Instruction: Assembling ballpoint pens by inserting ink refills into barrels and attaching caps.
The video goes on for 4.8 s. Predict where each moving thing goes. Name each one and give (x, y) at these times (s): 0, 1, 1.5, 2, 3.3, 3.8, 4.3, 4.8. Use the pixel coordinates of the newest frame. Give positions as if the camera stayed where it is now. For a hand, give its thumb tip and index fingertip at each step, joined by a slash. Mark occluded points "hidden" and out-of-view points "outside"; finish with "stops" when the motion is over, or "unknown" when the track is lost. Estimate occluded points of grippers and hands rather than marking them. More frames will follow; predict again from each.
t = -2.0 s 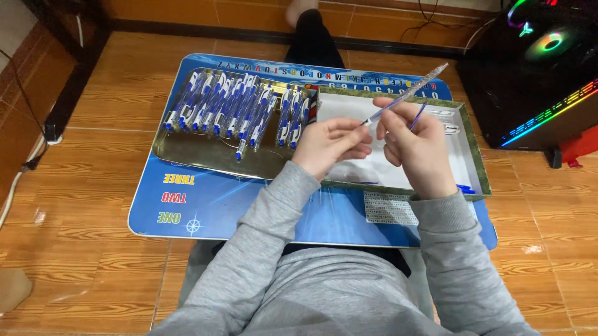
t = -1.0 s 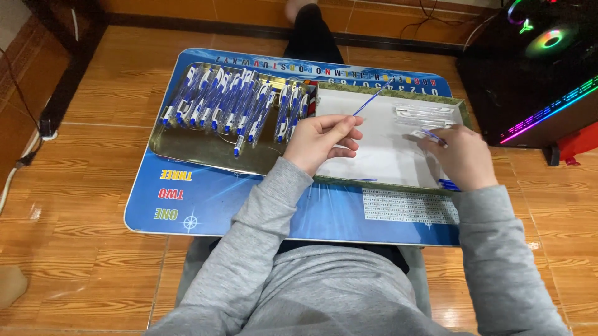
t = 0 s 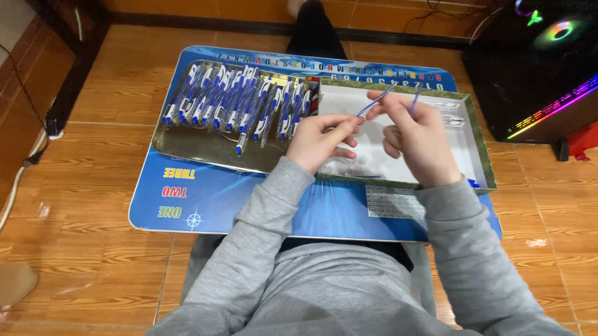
blue ink refill: (414, 103) (350, 90) (385, 101) (358, 157) (424, 101) (400, 119) (401, 112) (417, 104)
blue ink refill: (368, 106) (321, 88) (351, 99) (352, 175) stops
clear pen with white clip: (249, 121) (249, 121) (249, 121) (249, 121) (308, 90) (349, 108) (354, 116) (352, 116)
blue pen plunger cap: (239, 149) (239, 149) (239, 149) (239, 149) (299, 65) (325, 85) (349, 97) (367, 91)
left hand: (354, 120)/(356, 118) (316, 106)/(324, 105) (343, 120)/(342, 120) (319, 106)/(319, 98) (308, 85)/(306, 71) (350, 103)/(348, 96) (362, 118)/(356, 100) (365, 123)/(355, 113)
right hand: (391, 98)/(374, 92) (332, 98)/(331, 111) (356, 107)/(348, 100) (350, 170)/(349, 166) (419, 81)/(388, 89) (389, 100)/(365, 110) (398, 94)/(368, 111) (418, 89)/(385, 92)

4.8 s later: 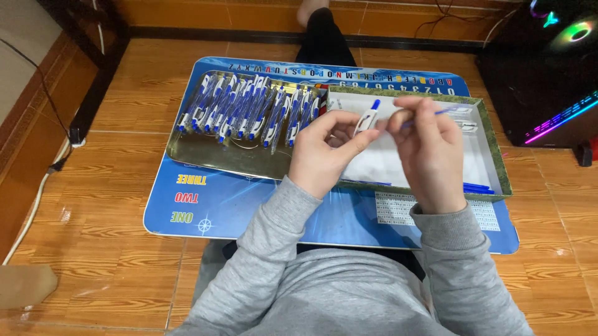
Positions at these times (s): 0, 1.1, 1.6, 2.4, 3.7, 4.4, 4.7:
blue ink refill: (428, 116) (472, 165) (474, 171) (423, 117) (467, 109) (406, 105) (387, 77)
clear pen with white clip: (362, 128) (357, 134) (343, 125) (412, 96) (442, 119) (441, 114) (441, 114)
blue pen plunger cap: (376, 105) (469, 183) (469, 187) (476, 184) (476, 184) (476, 184) hidden
blue ink refill: hidden hidden hidden (388, 121) (377, 117) (373, 117) (351, 114)
left hand: (374, 135)/(364, 124) (364, 139)/(366, 134) (344, 124)/(350, 110) (370, 139)/(370, 133) (360, 140)/(368, 137) (357, 139)/(358, 135) (343, 134)/(342, 131)
right hand: (428, 101)/(394, 104) (461, 174)/(465, 172) (461, 185)/(473, 185) (398, 122)/(388, 109) (455, 121)/(460, 114) (394, 108)/(376, 103) (367, 87)/(362, 91)

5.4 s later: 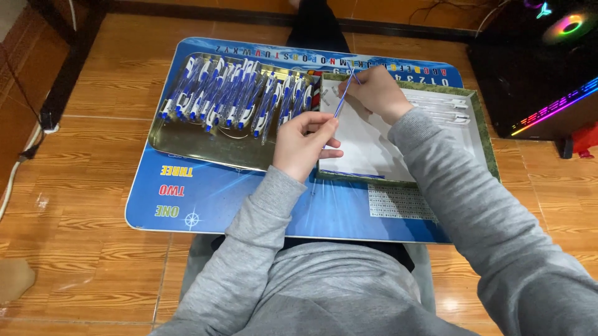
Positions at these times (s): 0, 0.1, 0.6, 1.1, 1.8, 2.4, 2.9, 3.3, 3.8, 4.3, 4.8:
blue ink refill: (358, 80) (359, 82) (373, 94) (361, 76) (363, 142) (361, 140) (371, 128) (374, 99) (454, 102) (460, 97) (461, 96)
blue ink refill: (342, 101) (343, 100) (331, 111) (328, 106) (356, 159) (358, 173) stops
blue ballpoint pen with white clip: hidden hidden hidden hidden hidden hidden (200, 86) (315, 77) (389, 84) (404, 117) (366, 98)
left hand: (335, 120)/(332, 118) (335, 121)/(333, 118) (334, 122)/(330, 118) (331, 118)/(328, 115) (236, 111)/(228, 104) (231, 128)/(224, 123) (210, 81)/(207, 81) (275, 50)/(271, 41) (336, 81)/(334, 78) (400, 114)/(399, 111) (380, 87)/(364, 89)
right hand: (345, 87)/(343, 93) (344, 87)/(341, 93) (355, 90)/(350, 99) (347, 77)/(340, 83) (357, 161)/(359, 158) (352, 156)/(349, 154) (358, 141)/(353, 137) (369, 96)/(346, 86) (452, 81)/(437, 72) (443, 95)/(427, 91) (462, 82)/(427, 84)

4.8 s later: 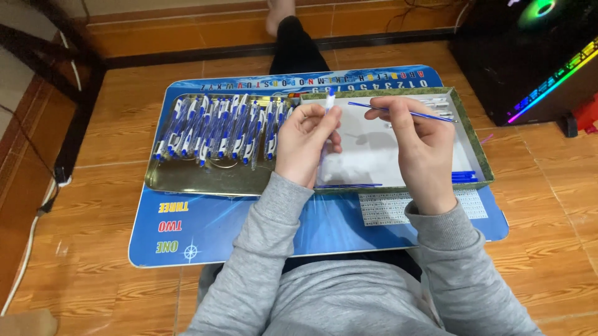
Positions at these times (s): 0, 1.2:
blue ink refill: (400, 112) (324, 122)
blue ballpoint pen with white clip: (327, 121) (283, 117)
left hand: (336, 110)/(324, 113) (279, 117)/(266, 99)
right hand: (396, 101)/(370, 104) (299, 118)/(289, 116)

